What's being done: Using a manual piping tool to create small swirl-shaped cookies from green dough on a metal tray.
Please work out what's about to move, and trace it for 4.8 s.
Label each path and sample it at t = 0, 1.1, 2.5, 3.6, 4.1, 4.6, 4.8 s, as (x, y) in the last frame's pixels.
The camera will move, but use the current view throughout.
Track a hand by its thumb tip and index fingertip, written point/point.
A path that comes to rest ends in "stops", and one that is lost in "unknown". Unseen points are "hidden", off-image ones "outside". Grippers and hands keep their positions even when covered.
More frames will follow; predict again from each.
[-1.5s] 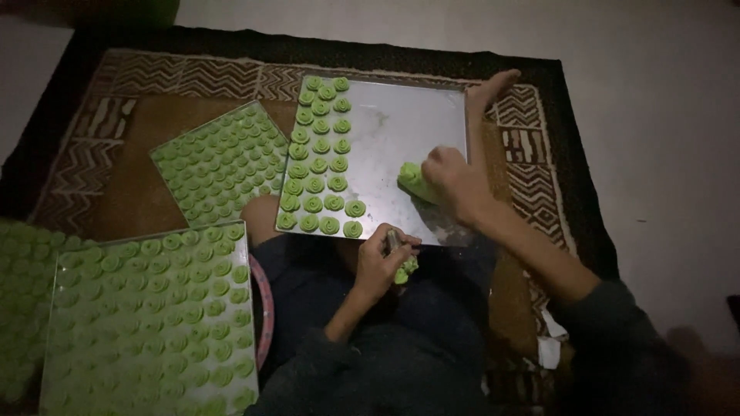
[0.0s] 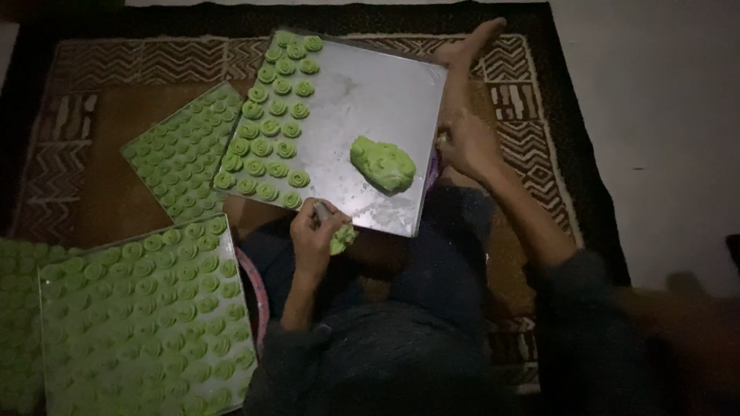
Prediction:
metal tray partly filled with cookies: (333, 131) (310, 99) (298, 93) (304, 111) (311, 136) (342, 135) (342, 135)
metal piping nozzle with dough: (333, 226) (312, 197) (312, 202) (320, 211) (348, 235) (373, 244) (376, 243)
left hand: (348, 211)/(338, 216) (318, 187)/(320, 189) (320, 193)/(316, 192) (328, 199)/(320, 205) (361, 228)/(354, 224) (393, 236)/(389, 233) (394, 242)/(387, 234)
right hand: (442, 137)/(445, 135) (503, 11)/(499, 18) outside/(492, 6) (389, 126)/(386, 95) (377, 129)/(373, 107) (397, 166)/(385, 135) (395, 176)/(379, 143)

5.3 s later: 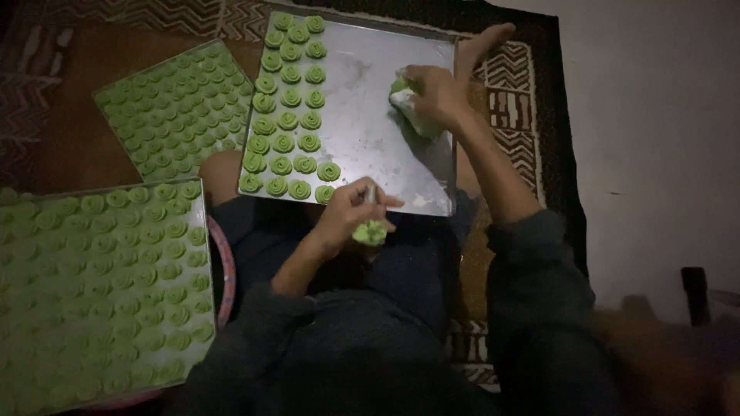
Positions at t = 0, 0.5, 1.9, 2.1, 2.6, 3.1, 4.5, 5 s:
metal piping nozzle with dough: (370, 217) (373, 115) (387, 118) (389, 118) (387, 115) (392, 111) (427, 125) (393, 154)
green swirl cookie: hidden hidden hidden hidden (371, 87) (372, 86) (395, 122) (371, 99)
left hand: (380, 214)/(379, 204) (367, 90)/(376, 92) (392, 97)/(401, 98) (392, 100)/(400, 99) (391, 102)/(392, 98) (401, 86)/(378, 90) (394, 111)/(400, 106) (355, 88)/(357, 83)
right hand: (417, 99)/(408, 75) (408, 149)/(392, 128) (383, 162)/(391, 105) (404, 135)/(402, 108) (387, 108)/(392, 112) (393, 97)/(395, 111) (429, 106)/(425, 103) (375, 143)/(381, 106)

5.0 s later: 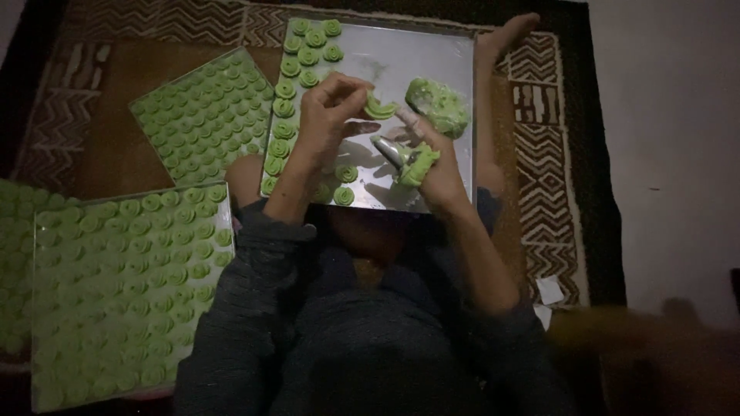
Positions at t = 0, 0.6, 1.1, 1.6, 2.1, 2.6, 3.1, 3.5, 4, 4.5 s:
metal piping nozzle with dough: (405, 159) (396, 156) (418, 151) (421, 153) (441, 148) (463, 136) (458, 127) (420, 114) (398, 110) (396, 106)
green swirl cookie: (378, 107) (361, 118) (347, 150) (347, 153) stops
left hand: (365, 95)/(367, 90) (361, 108)/(361, 88) (346, 148)/(350, 141) (358, 146)/(362, 132) (382, 119)/(354, 152) (416, 117)/(408, 125) (403, 126)/(414, 106) (419, 101)/(437, 104) (381, 87)/(404, 94) (387, 81)/(419, 95)
right hand: (386, 150)/(392, 112) (367, 156)/(381, 83) (396, 147)/(408, 92) (399, 147)/(407, 101) (417, 145)/(431, 93) (452, 131)/(460, 89) (452, 123)/(459, 84) (431, 106)/(443, 95) (431, 112)/(431, 80) (393, 151)/(395, 126)

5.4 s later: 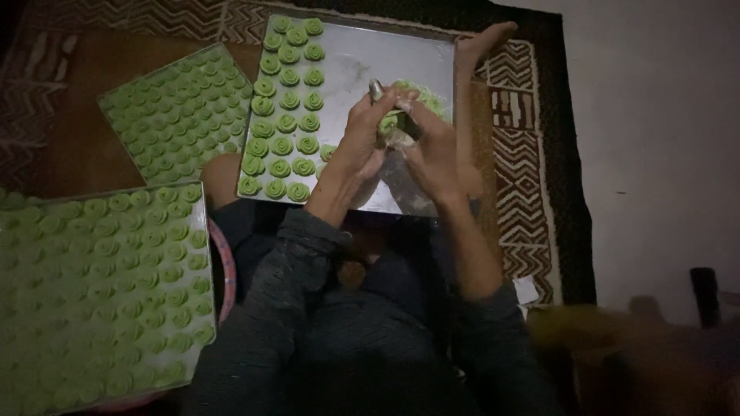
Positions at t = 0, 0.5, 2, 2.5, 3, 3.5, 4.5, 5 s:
metal piping nozzle with dough: (386, 109) (386, 108) (439, 99) (433, 116) (416, 133) (386, 144) (402, 146) (405, 149)
green swirl cookie: hidden (370, 82) (404, 74) (393, 110) (371, 81) (362, 100) (331, 130) hidden
left hand: (392, 86)/(400, 87) (393, 92)/(395, 85) (402, 105)/(415, 101) (401, 97)/(411, 90) (359, 61)/(364, 66) (364, 84)/(357, 87) (334, 124)/(333, 121) (333, 131)/(352, 107)
right hand: (377, 135)/(389, 102) (403, 109)/(394, 104) (450, 86)/(438, 73) (431, 113)/(426, 101) (416, 105)/(403, 103) (368, 145)/(368, 81) (390, 140)/(402, 80) (386, 141)/(394, 85)

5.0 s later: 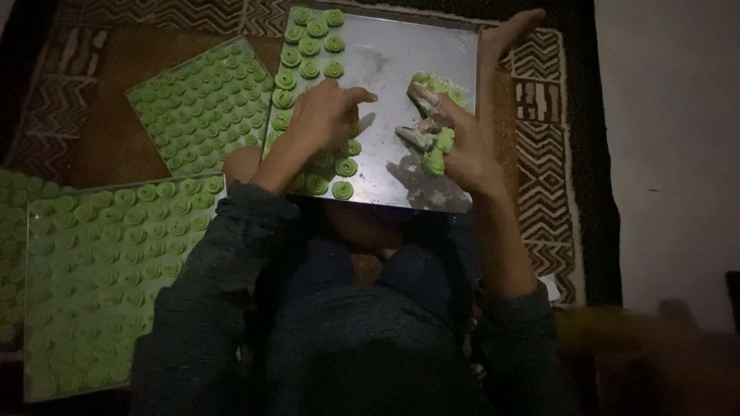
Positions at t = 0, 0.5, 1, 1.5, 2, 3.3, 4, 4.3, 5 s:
metal piping nozzle with dough: (427, 143) (428, 145) (445, 117) (425, 115) (405, 108) (409, 99) (409, 98) (411, 99) (469, 94)
green swirl cookie: hidden hidden hidden hidden hidden hidden (390, 72) (392, 79) (432, 77)
left hand: (353, 125)/(373, 101) (366, 115)/(370, 95) (395, 92)/(393, 51) (427, 103)/(435, 100) (399, 82)/(421, 82) (413, 83)/(426, 83) (413, 84)/(419, 90) (416, 84)/(421, 86) (423, 100)/(421, 108)
right hand: (407, 135)/(416, 77) (404, 139)/(412, 94) (440, 113)/(444, 87) (449, 122)/(444, 110) (424, 129)/(427, 105) (428, 110)/(420, 91) (419, 88)/(417, 96) (420, 83)/(424, 103) (466, 94)/(467, 76)

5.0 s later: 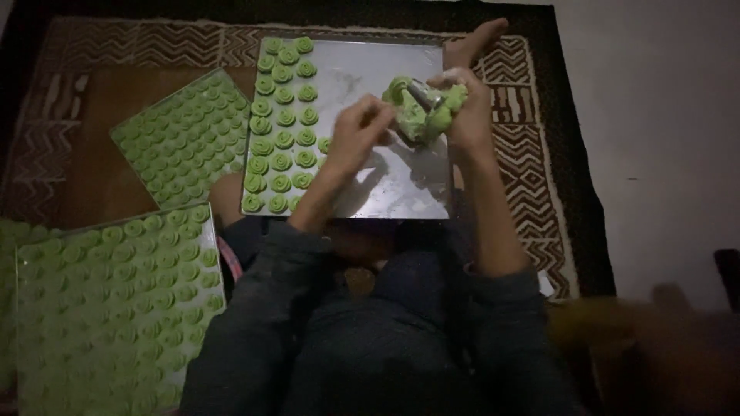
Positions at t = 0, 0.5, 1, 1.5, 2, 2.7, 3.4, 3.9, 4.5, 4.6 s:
metal piping nozzle with dough: (434, 103) (424, 111) (391, 139) (386, 138) (409, 128) (408, 136) (410, 135) (406, 118) stops
green swirl cookie: (394, 90) (384, 113) (357, 84) (353, 99) (328, 120) (328, 125) stops
left hand: (391, 112)/(390, 120) (384, 101)/(390, 95) (344, 72)/(349, 73) (347, 91)/(358, 78) (327, 114)/(329, 113) (335, 119)/(338, 102) (327, 129)/(349, 97) (402, 103)/(415, 98) (398, 99)/(408, 108) (390, 89)/(405, 103)
right hand: (431, 103)/(429, 86) (422, 104)/(418, 99) (375, 129)/(376, 95) (365, 132)/(362, 91) (401, 129)/(392, 89) (404, 150)/(391, 101) (397, 133)/(394, 102) (413, 106)/(426, 110) (409, 124)/(413, 105) (405, 118)/(407, 92)

